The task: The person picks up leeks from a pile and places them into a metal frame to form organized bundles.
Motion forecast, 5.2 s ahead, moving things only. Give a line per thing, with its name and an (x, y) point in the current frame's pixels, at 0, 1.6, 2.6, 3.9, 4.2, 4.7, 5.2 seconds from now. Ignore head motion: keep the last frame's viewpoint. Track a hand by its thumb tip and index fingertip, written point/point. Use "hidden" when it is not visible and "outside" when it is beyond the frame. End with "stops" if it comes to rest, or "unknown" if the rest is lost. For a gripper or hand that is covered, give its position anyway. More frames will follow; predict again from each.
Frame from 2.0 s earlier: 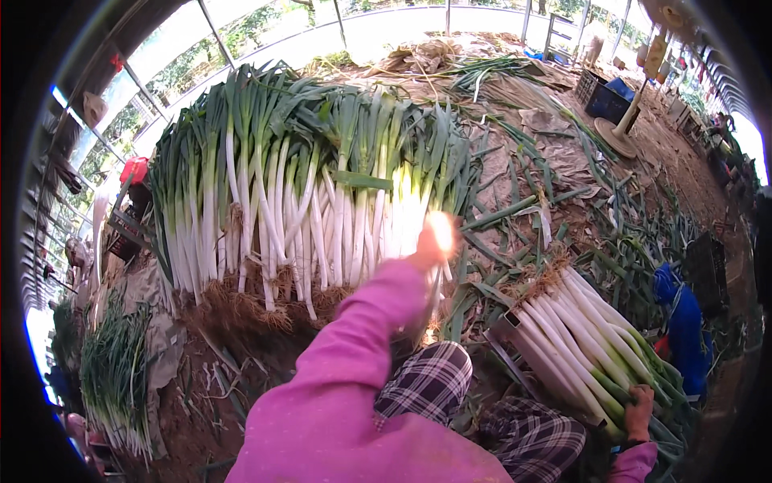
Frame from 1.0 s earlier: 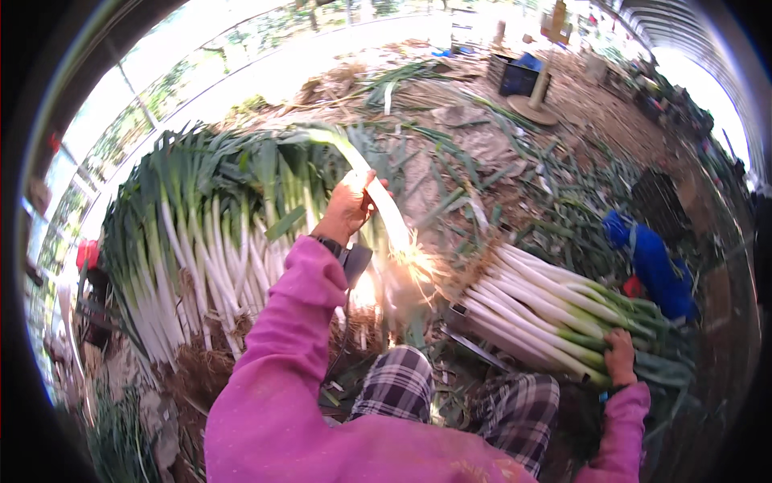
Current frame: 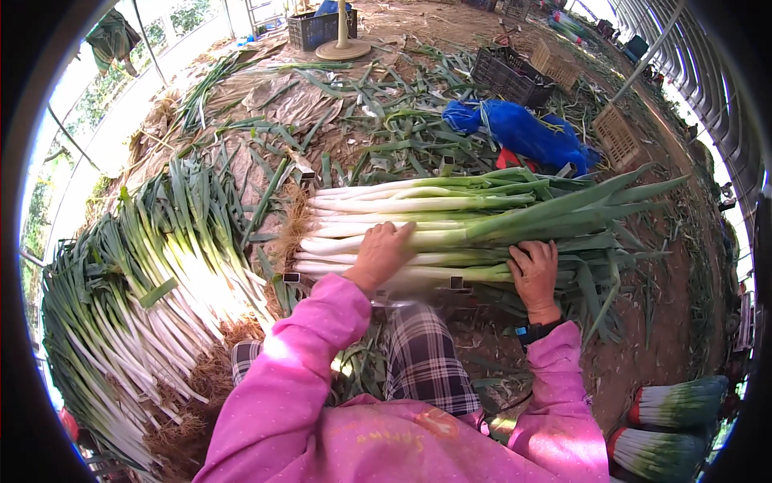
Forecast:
leek with white stalk and green leaves: (461, 234) (426, 221) hidden hidden hidden hidden hidden
leek with white stalk and green leaves: hidden hidden (150, 291) (444, 195) (434, 197) (435, 196) hidden
left hand: (409, 250)/(410, 224) (353, 213)/(345, 194) (176, 319)/(167, 319) (394, 195)/(401, 183) (391, 197)/(398, 183) (367, 210)/(366, 195) (201, 254)/(194, 246)
right hand: (515, 258)/(515, 246) (466, 232)/(469, 208) (489, 234)/(483, 197) (463, 231)/(468, 206) (469, 187)/(477, 177) (469, 204)/(476, 198) (470, 198)/(473, 193)

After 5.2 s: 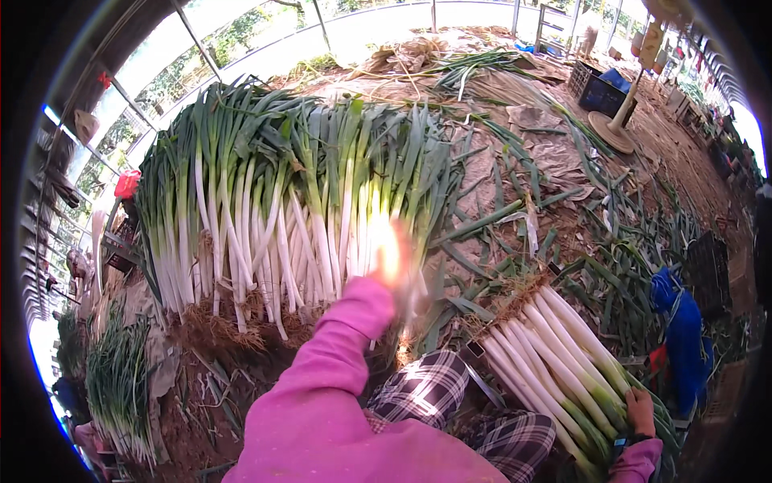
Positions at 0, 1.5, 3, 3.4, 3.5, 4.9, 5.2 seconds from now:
leek with white stalk and green leaves: hidden (631, 368) (619, 387) (616, 384) (616, 384) hidden hidden
leek with white stalk and green leaves: hidden hidden hidden hidden hidden (459, 198) (606, 273)
left hand: (414, 234)/(413, 219) (619, 358)/(631, 350) (593, 335)/(579, 328) (598, 335)/(574, 318) (593, 330)/(570, 315) (469, 198)/(474, 205) (608, 297)/(617, 266)
right hand: (628, 392)/(631, 388) (622, 393)/(629, 391) (671, 404)/(668, 412) (695, 448)/(689, 450) (702, 435)/(701, 437) (624, 415)/(649, 395) (623, 405)/(647, 390)

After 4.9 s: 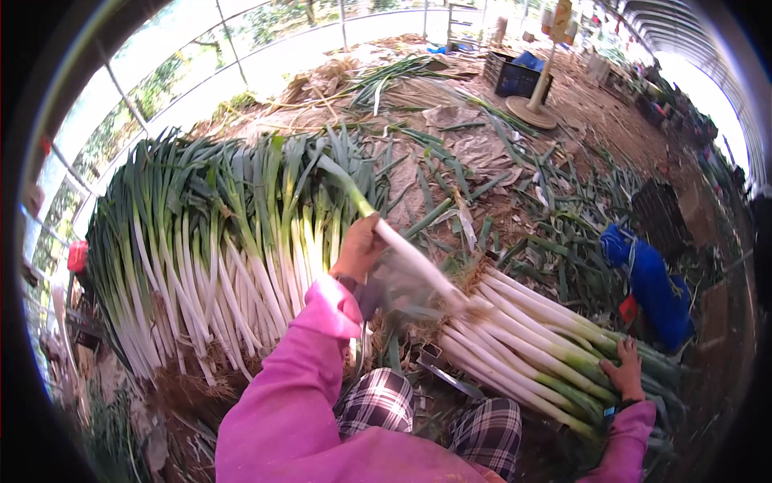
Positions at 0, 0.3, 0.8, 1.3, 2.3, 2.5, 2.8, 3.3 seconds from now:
leek with white stalk and green leaves: (365, 211) (520, 243) (584, 329) (581, 361) (564, 388) (564, 396) (557, 394) (544, 382)
left hand: (374, 209)/(382, 214) (527, 265)/(531, 233) (568, 327)/(584, 316) (557, 354)/(576, 343) (530, 379)/(544, 369) (526, 381)/(544, 372) (518, 377)/(542, 370) (483, 359)/(503, 345)
right hand: (601, 364)/(620, 338) (594, 356)/(616, 334) (593, 356)/(613, 341) (609, 411)/(620, 399) (584, 422)/(596, 411) (598, 436)/(607, 428) (575, 411)/(584, 399) (575, 405)/(582, 394)

